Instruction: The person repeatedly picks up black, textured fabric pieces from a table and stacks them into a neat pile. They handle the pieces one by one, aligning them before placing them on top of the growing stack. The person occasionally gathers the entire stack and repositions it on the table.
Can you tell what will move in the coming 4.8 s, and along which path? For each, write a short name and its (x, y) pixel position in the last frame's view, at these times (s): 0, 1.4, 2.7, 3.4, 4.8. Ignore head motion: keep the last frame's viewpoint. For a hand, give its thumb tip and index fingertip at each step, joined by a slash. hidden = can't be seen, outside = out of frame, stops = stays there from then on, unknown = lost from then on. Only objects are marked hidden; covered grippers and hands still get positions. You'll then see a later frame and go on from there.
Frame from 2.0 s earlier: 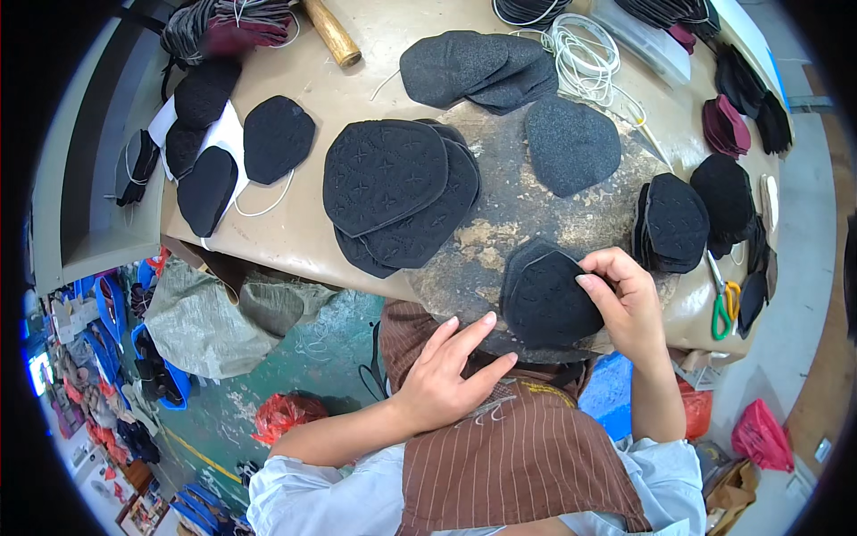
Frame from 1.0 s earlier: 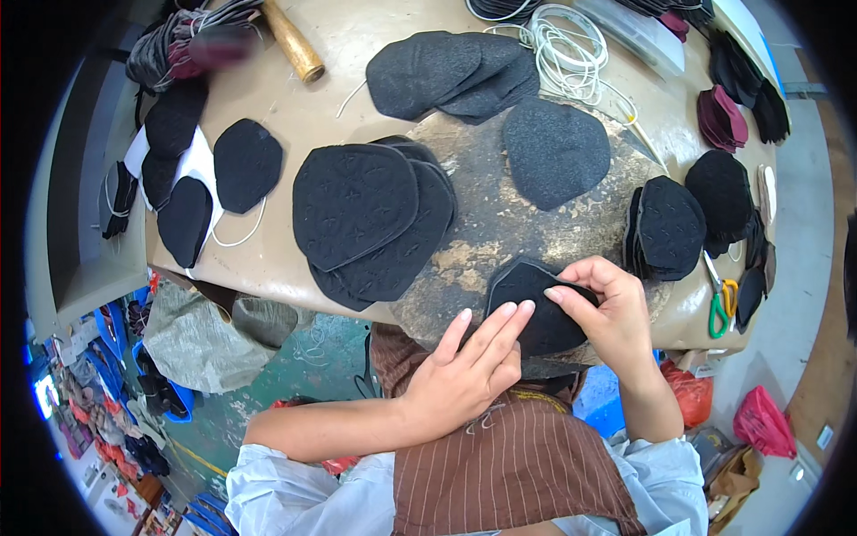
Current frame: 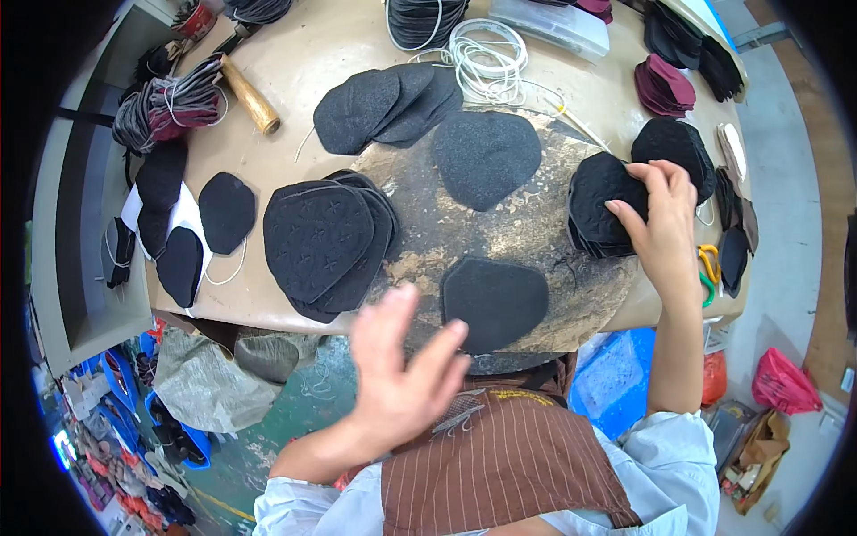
black quilted fabric piece: (609, 198) (502, 306) (346, 239) (346, 239) hidden
black quilted fabric piece: hidden (618, 201) (540, 295) (501, 305) (340, 240)
dark gray backing piece: (494, 304) (469, 279) hidden hidden hidden
left hand: (447, 361)/(456, 329) (480, 379)/(463, 358) (461, 387)/(469, 353) (449, 375)/(476, 344) (317, 241)/(283, 192)
right hand: (622, 201)/(641, 166) (517, 294)/(530, 281) (556, 289)/(569, 272) (514, 301)/(523, 282) (618, 223)/(638, 196)

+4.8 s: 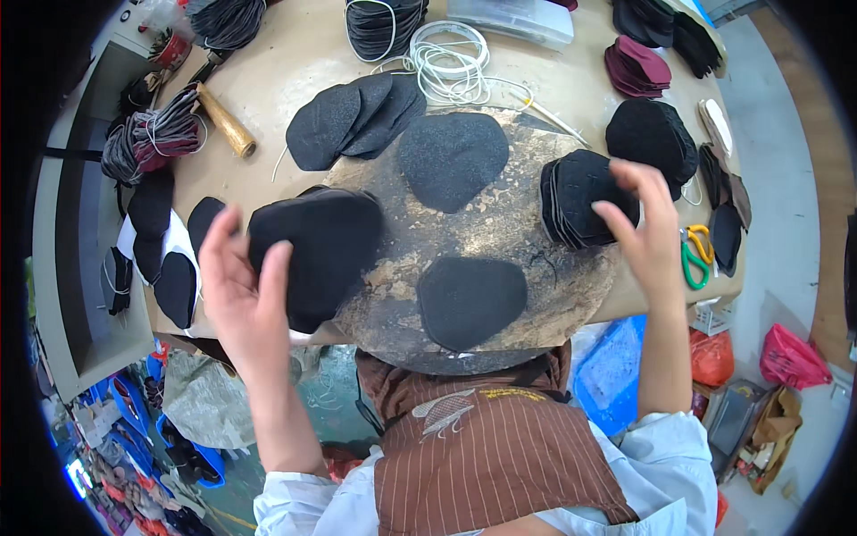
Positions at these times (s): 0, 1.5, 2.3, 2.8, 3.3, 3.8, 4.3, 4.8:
black quilted fabric piece: (315, 255) (305, 235) (305, 235) hidden hidden hidden hidden hidden
black quilted fabric piece: (593, 194) (471, 303) (478, 338) (299, 239) stops
black quilted fabric piece: hidden (595, 195) (595, 195) (595, 195) (598, 202) (476, 307) (470, 304) (484, 301)
dark gray backing piece: (471, 303) (471, 303) (484, 321) hidden hidden hidden hidden hidden
left hand: (293, 258)/(257, 215) (455, 386)/(459, 346) (459, 346)/(431, 290) (431, 363)/(427, 325) (456, 388)/(459, 353) unknown
right hand: (597, 211)/(615, 181) (490, 294)/(501, 275) (523, 325)/(543, 302) (609, 202)/(623, 161) (614, 213)/(625, 187) (489, 291)/(489, 276) (482, 286)/(487, 270) (509, 283)/(527, 278)

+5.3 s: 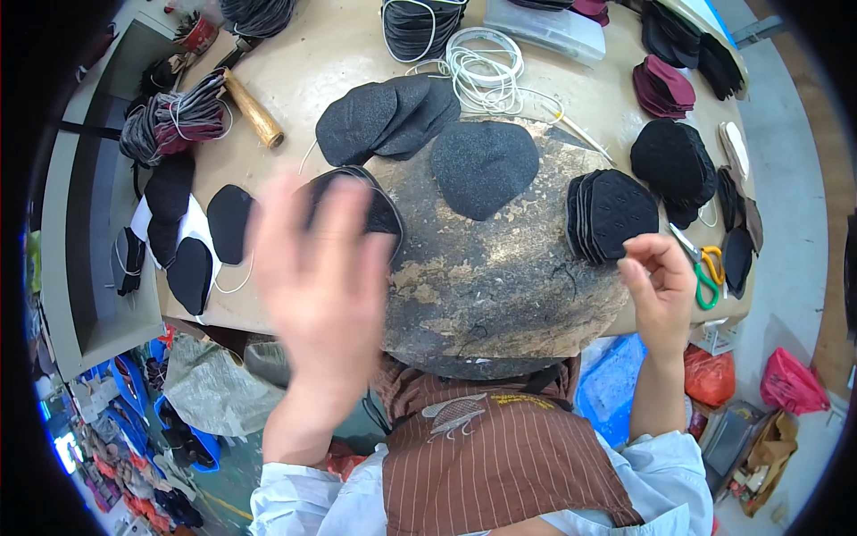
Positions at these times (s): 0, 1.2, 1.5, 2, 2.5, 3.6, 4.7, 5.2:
black quilted fabric piece: (623, 212) (503, 305) (496, 304) (497, 306) (499, 305) (322, 263) stops
black quilted fabric piece: hidden (622, 215) (622, 215) (622, 215) (622, 215) (640, 216) (502, 305) (499, 303)
dark gray backing piece: (483, 167) (483, 167) (477, 211) (467, 280) hidden hidden hidden hidden
left hand: (366, 241)/(354, 194) (475, 390)/(479, 352) (473, 390)/(476, 356) (464, 379)/(476, 348) (507, 384)/(479, 340) (471, 391)/(473, 349) (470, 385)/(479, 354) (470, 382)/(481, 348)
right hand: (617, 260)/(628, 239) (518, 299)/(525, 276) (506, 295)/(515, 275) (518, 298)/(528, 282) (528, 284)/(541, 277) (643, 221)/(662, 188) (515, 292)/(514, 270) (509, 292)/(508, 268)

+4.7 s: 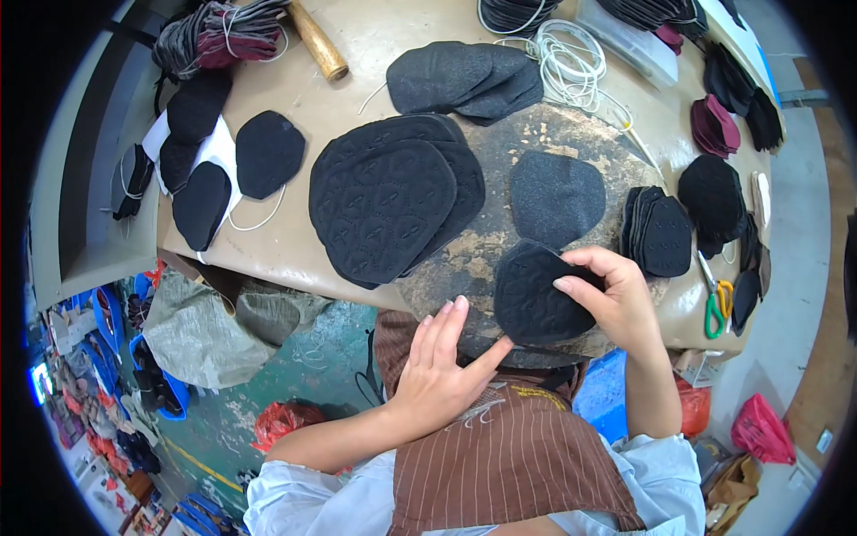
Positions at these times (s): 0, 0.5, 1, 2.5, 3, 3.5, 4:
black quilted fabric piece: (546, 295) (543, 292) (532, 306) (387, 212) (387, 212) (387, 212) hidden
black quilted fabric piece: (668, 236) (668, 236) (668, 236) (552, 296) (543, 293) (547, 285) hidden
left hand: (488, 371)/(509, 341) (487, 368)/(512, 335) (504, 370)/(504, 334) (491, 376)/(510, 339) (496, 379)/(509, 341) (552, 362)/(561, 292) (442, 220)/(452, 162)
right hand: (561, 284)/(561, 262) (554, 283)/(555, 260) (565, 308)/(574, 292) (567, 282)/(574, 267) (550, 279)/(560, 262) (573, 287)/(591, 277) (669, 250)/(693, 223)

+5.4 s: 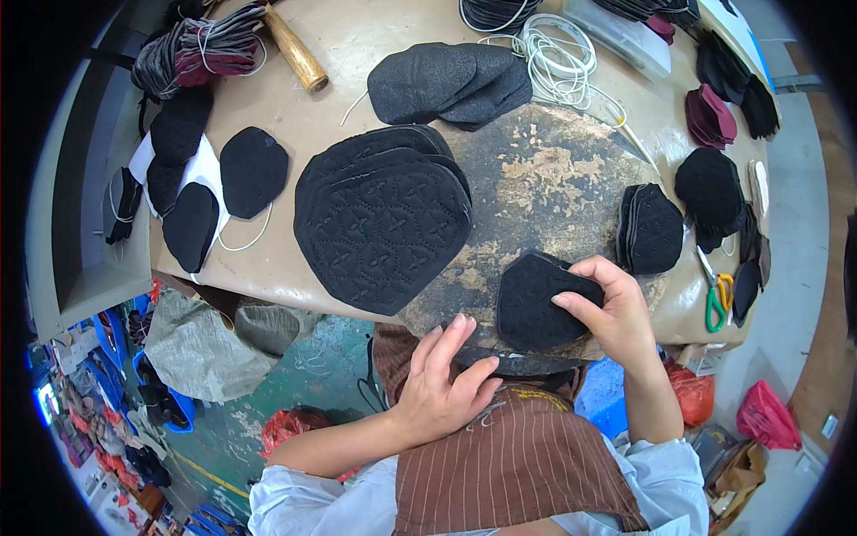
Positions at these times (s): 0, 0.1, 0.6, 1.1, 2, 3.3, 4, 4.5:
black quilted fabric piece: (546, 303) (546, 304) (534, 306) (344, 251) (371, 236) hidden hidden hidden
black quilted fabric piece: (657, 229) (657, 229) (657, 229) (657, 229) (547, 302) (378, 241) (384, 236) (384, 236)
dark gray backing piece: (419, 83) (419, 83) (419, 83) (419, 83) (419, 83) (419, 83) (482, 71) (591, 161)
left hand: (490, 380)/(494, 358) (494, 384)/(502, 357) (538, 382)/(542, 311) (348, 263)/(266, 200) (491, 386)/(499, 355) (354, 233)/(285, 157) (453, 84)/(458, 62) (572, 175)/(569, 169)
right hand: (558, 299)/(569, 278) (558, 299)/(569, 278) (574, 297)/(588, 293) (659, 242)/(685, 213) (559, 294)/(576, 279) (625, 312)/(635, 304) (624, 318)/(631, 313) (660, 224)/(678, 200)

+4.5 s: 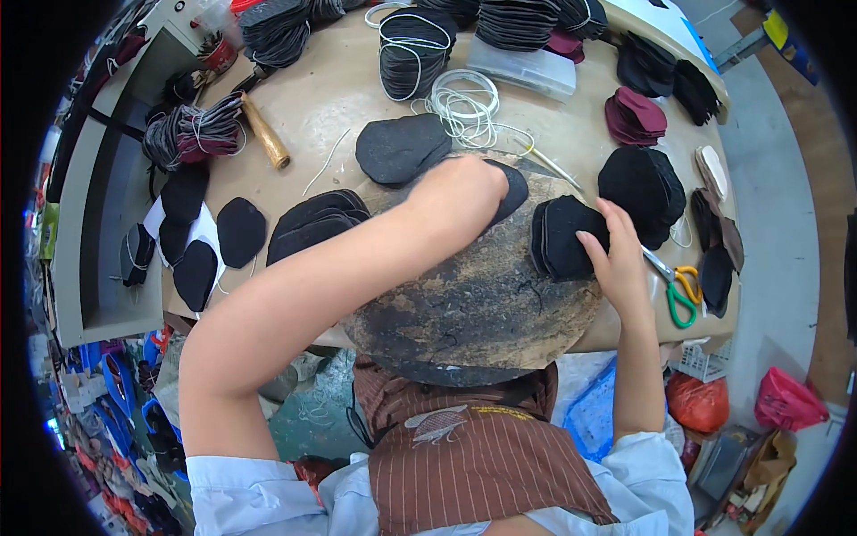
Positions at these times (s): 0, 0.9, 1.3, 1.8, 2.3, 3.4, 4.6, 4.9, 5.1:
black quilted fabric piece: (573, 237) (477, 338) (470, 335) (469, 335) (471, 334) (329, 268) stops
black quilted fabric piece: hidden (577, 236) (577, 236) (577, 236) (577, 236) (573, 238) (479, 319) stops
dark gray backing piece: (502, 190) (480, 192) (480, 192) (480, 192) (480, 192) (477, 182) (479, 240) stops
left hand: (485, 206)/(484, 201) (444, 402)/(448, 369) (424, 406)/(423, 375) (434, 401)/(432, 376) (471, 407)/(472, 356) (481, 229)/(481, 218) (444, 396)/(439, 366) (454, 402)/(450, 361) (469, 402)/(465, 337)
right hand: (589, 232)/(603, 205) (491, 322)/(491, 308) (490, 323)/(493, 307) (488, 324)/(493, 308) (486, 325)/(490, 310) (591, 246)/(611, 216) (500, 313)/(504, 300) stops

